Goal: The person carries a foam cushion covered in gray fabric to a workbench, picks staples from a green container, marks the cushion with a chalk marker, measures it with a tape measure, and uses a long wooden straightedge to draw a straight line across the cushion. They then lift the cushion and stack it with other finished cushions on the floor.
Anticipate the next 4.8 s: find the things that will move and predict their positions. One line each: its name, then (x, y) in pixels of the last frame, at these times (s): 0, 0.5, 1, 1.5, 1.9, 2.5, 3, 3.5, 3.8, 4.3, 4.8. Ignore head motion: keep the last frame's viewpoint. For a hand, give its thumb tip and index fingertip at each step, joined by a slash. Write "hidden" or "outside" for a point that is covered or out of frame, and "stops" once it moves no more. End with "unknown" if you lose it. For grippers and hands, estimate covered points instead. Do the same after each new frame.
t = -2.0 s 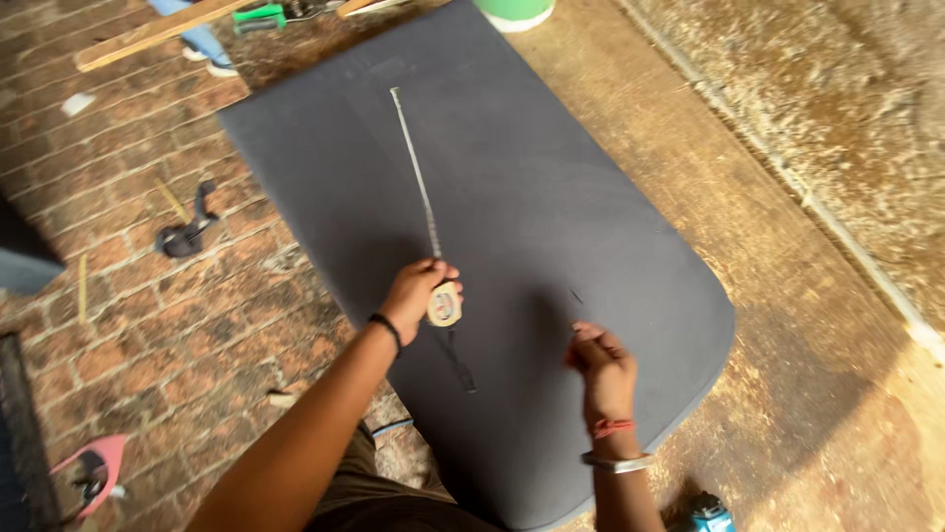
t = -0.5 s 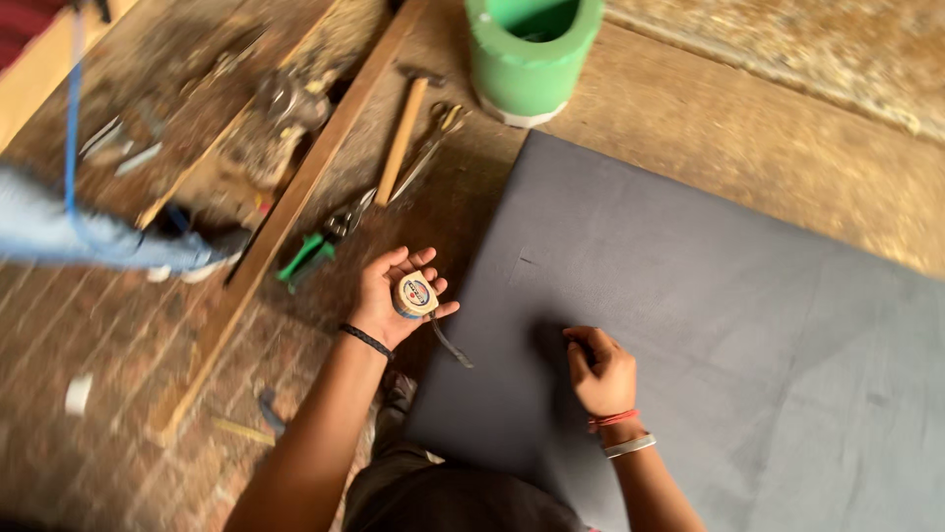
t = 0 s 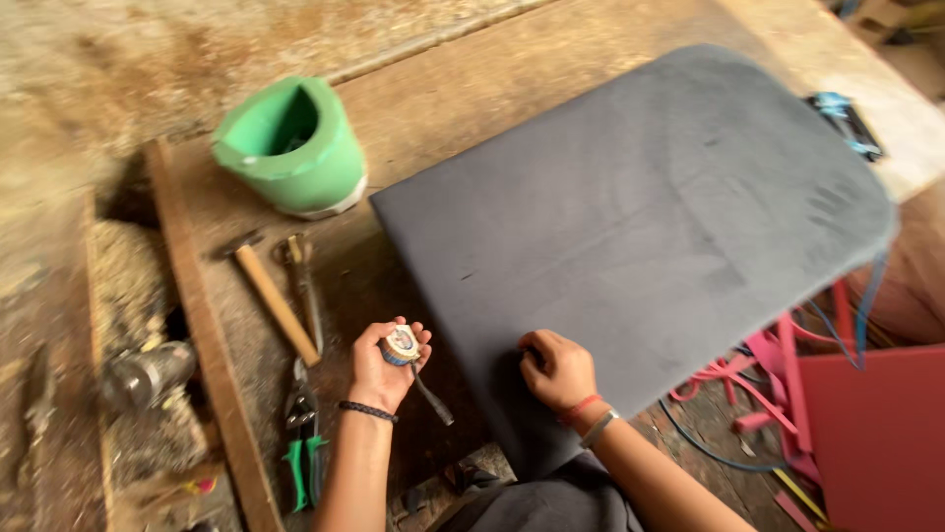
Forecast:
small round tape measure: (400, 346) (455, 356) (475, 357) (476, 345) (493, 318) (466, 332) (444, 344) (397, 375) (370, 392) stops
long wooden straightedge: (211, 362) (211, 362) (211, 362) (211, 362) (211, 362) (211, 362) (211, 362) (211, 362) (60, 401) outside (592, 88)
left hand: (393, 324)/(401, 321) (450, 322)/(462, 330) (473, 327)/(488, 333) (465, 314)/(480, 319) (476, 303)/(487, 307) (481, 294)/(436, 261) (439, 328)/(445, 321) (368, 356)/(339, 351) (244, 417)/(199, 437) (280, 445)/(259, 450) (444, 335)/(425, 307)
right hand: (531, 351)/(526, 341) (534, 356)/(532, 348) (530, 356)/(532, 352) (527, 346)/(512, 341) (573, 346)/(573, 345) (558, 338)/(555, 341) (559, 333)/(554, 336) (462, 348)/(467, 346) (442, 351)/(451, 348) (446, 354)/(453, 349) (552, 287)/(553, 289)

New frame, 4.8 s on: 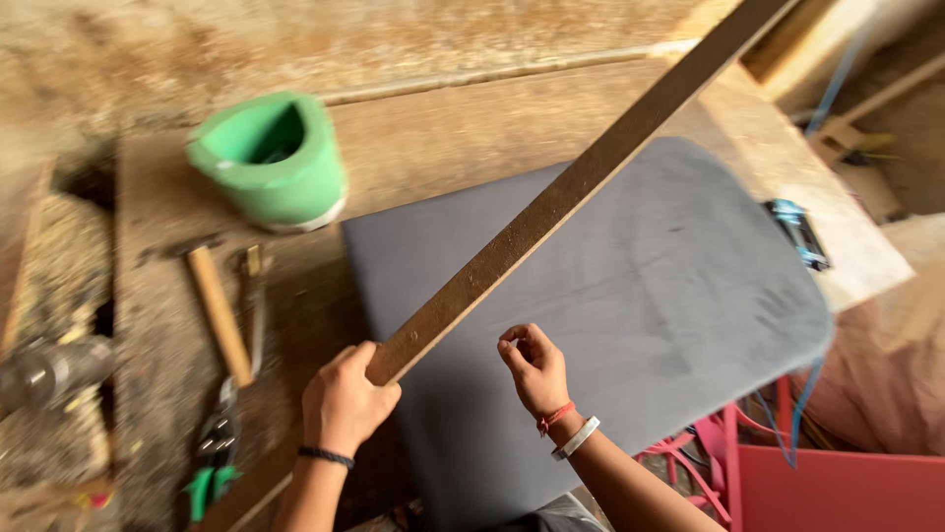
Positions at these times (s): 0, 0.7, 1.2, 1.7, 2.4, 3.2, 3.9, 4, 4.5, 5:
long wooden straightedge: (495, 263) (675, 198) (690, 172) (555, 241) (599, 231) (619, 232) (603, 228) (576, 242) (537, 274) (606, 245)
small marker stub: (509, 341) hidden hidden (536, 322) (601, 304) (670, 251) hidden hidden hidden (665, 274)
left hand: (391, 380)/(377, 348) (479, 312)/(463, 276) (351, 335)/(304, 338) (325, 332)/(330, 334) (370, 338)/(362, 300) (481, 283)/(476, 265) (504, 293)/(495, 276) (510, 296)/(502, 275) (520, 303)/(512, 282) (508, 304)/(500, 283)
right hand: (505, 345)/(507, 347) (680, 238)/(674, 210) (677, 240)/(681, 220) (546, 321)/(546, 307) (604, 305)/(599, 302) (675, 251)/(669, 253) (667, 244)/(662, 247) (615, 266)/(612, 269) (397, 373)/(401, 372) (678, 259)/(674, 258)

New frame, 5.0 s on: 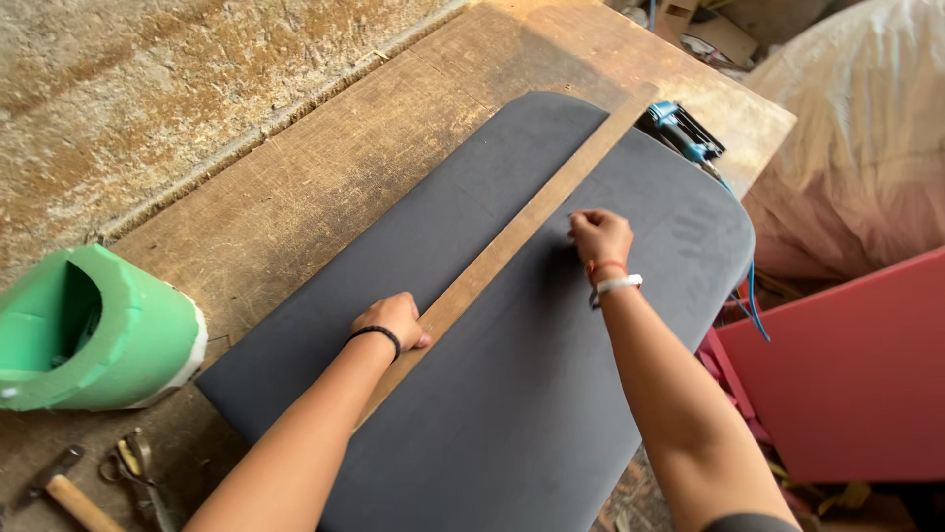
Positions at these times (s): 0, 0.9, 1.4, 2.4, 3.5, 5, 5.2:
long wooden straightedge: (461, 296) (450, 306) (447, 323) (624, 337) (440, 259) (426, 278) (426, 280)
small marker stub: (570, 233) (552, 347) (540, 426) hidden hidden (428, 347) (426, 358)
left hand: (428, 341)/(412, 321) (433, 333)/(419, 320) (447, 351)/(427, 323) (541, 382)/(534, 341) (397, 323)/(375, 304) (235, 470)/(247, 453) (227, 493)/(223, 502)
right hand: (575, 214)/(571, 213) (325, 474)/(332, 473) (557, 427)/(543, 423) (701, 286)/(702, 287) (513, 162)/(513, 168) (437, 340)/(434, 343) (432, 349)/(427, 356)

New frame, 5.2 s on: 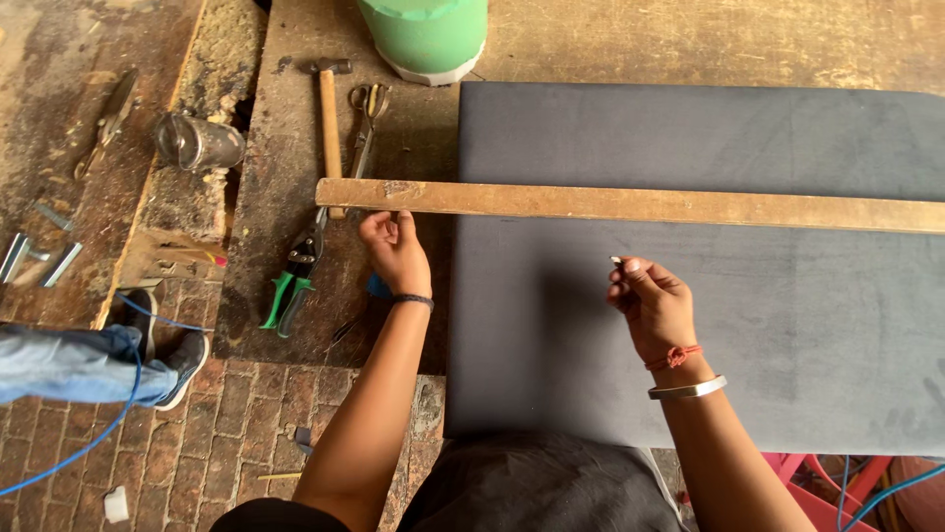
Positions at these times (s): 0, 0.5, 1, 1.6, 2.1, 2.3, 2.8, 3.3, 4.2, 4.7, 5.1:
long wooden straightedge: (679, 207) (678, 207) (661, 209) (672, 208) (711, 205) (693, 209) (697, 210) (693, 209) (856, 379) (850, 355) (860, 351)
small marker stub: (617, 263) (549, 246) (583, 234) (620, 220) (657, 216) (707, 212) (834, 200) outside outside outside outside
left hand: (408, 207)/(398, 210) (532, 204)/(523, 189) (514, 194)/(513, 181) (499, 206)/(501, 188) (659, 185)/(655, 175) (662, 179)/(660, 171) (677, 213)/(666, 200) (680, 215)/(691, 190) (813, 299)/(857, 275) (843, 308)/(846, 248) (844, 302)/(839, 246)
right hand: (630, 262)/(619, 263) (558, 245)/(555, 238) (488, 227)/(484, 223) (651, 231)/(646, 230) (678, 232)/(664, 225) (673, 232)/(654, 223) (854, 238)/(848, 236) outside outside outside outside

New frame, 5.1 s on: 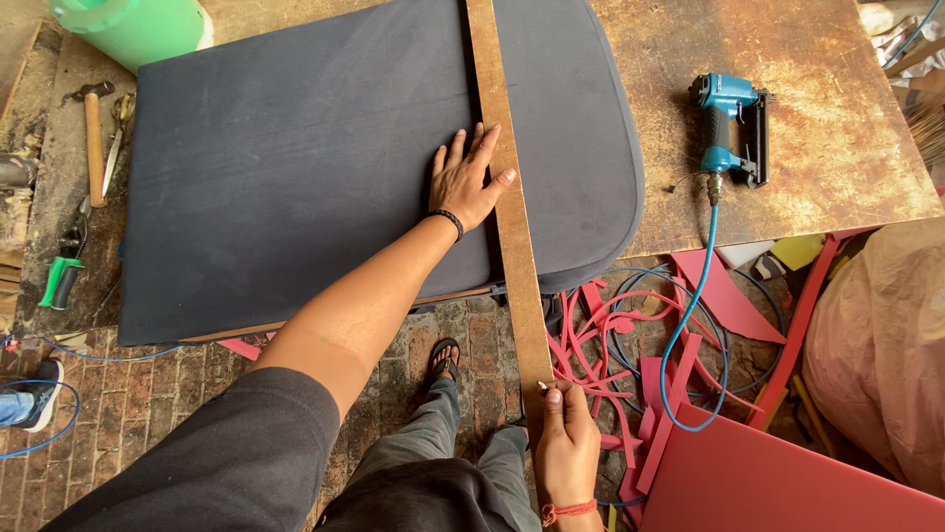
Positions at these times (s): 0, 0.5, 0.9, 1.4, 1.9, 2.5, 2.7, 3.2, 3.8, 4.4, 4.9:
long wooden straightedge: (511, 207) (504, 146) (499, 139) (500, 127) (491, 93) (493, 103) (492, 101) (496, 122) (646, 111) (827, 55) (749, 36)
small marker stub: (543, 387) (528, 383) (542, 291) (563, 160) (526, 99) (537, 93) (564, 127) (634, 215) (725, 329) hidden hidden
left hand: (513, 171)/(495, 122) (513, 170)/(492, 122) (517, 172)/(496, 126) (523, 232)/(500, 147) (527, 237)/(507, 162) (529, 236)/(508, 157) (527, 235)/(507, 162) (533, 232)/(513, 145) (508, 220)/(503, 175) (498, 198)/(469, 163) (492, 220)/(455, 189)
right hand: (551, 389)/(542, 395) (539, 383)/(538, 383) (546, 373)/(550, 376) (577, 161)/(569, 159) (533, 96)/(536, 98) (535, 91)/(537, 102) (525, 102)/(528, 116) (581, 259)/(579, 264) (748, 331)/(728, 337) (885, 213)/(867, 224) (747, 150)/(734, 159)

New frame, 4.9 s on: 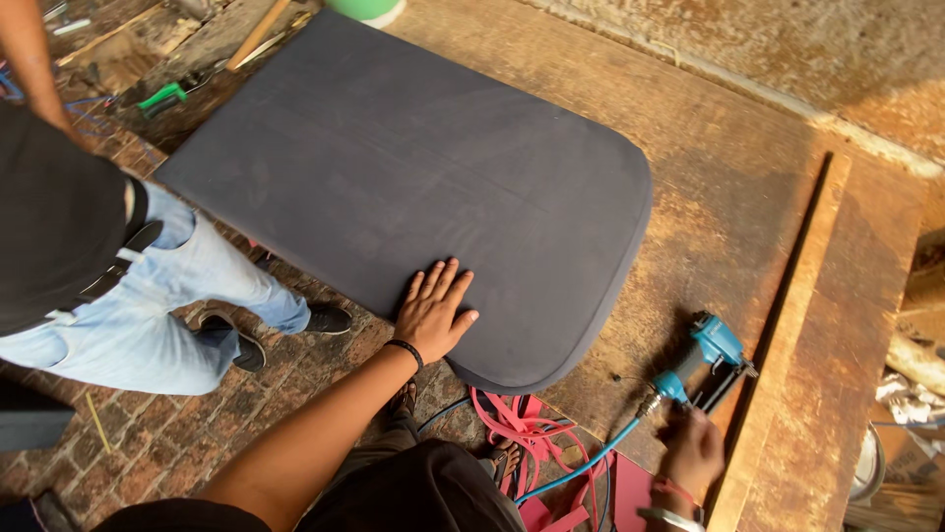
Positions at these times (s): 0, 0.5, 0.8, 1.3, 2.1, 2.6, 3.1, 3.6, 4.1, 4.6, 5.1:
small marker stub: hidden (555, 293) (540, 304) (564, 239) (562, 249) (545, 254) (509, 216) (437, 206) (482, 214) (484, 219) hidden
left hand: (473, 313)/(466, 270) (441, 291)/(438, 246) (448, 274)/(446, 226) (456, 240)/(451, 196) (453, 231)/(448, 191) (436, 230)/(431, 196) (402, 236)/(385, 200) (397, 217)/(376, 181) (425, 200)/(440, 166) (313, 116)/(286, 90) (301, 136)/(270, 111)
right hand: (705, 415)/(692, 413) (566, 300)/(558, 293) (552, 309)/(546, 304) (568, 240)/(568, 242) (572, 249)/(568, 249) (553, 256)/(547, 255) (516, 218)/(513, 214) (449, 201)/(443, 203) (492, 209)/(485, 214) (494, 207)/(485, 227) (488, 224)/(490, 225)

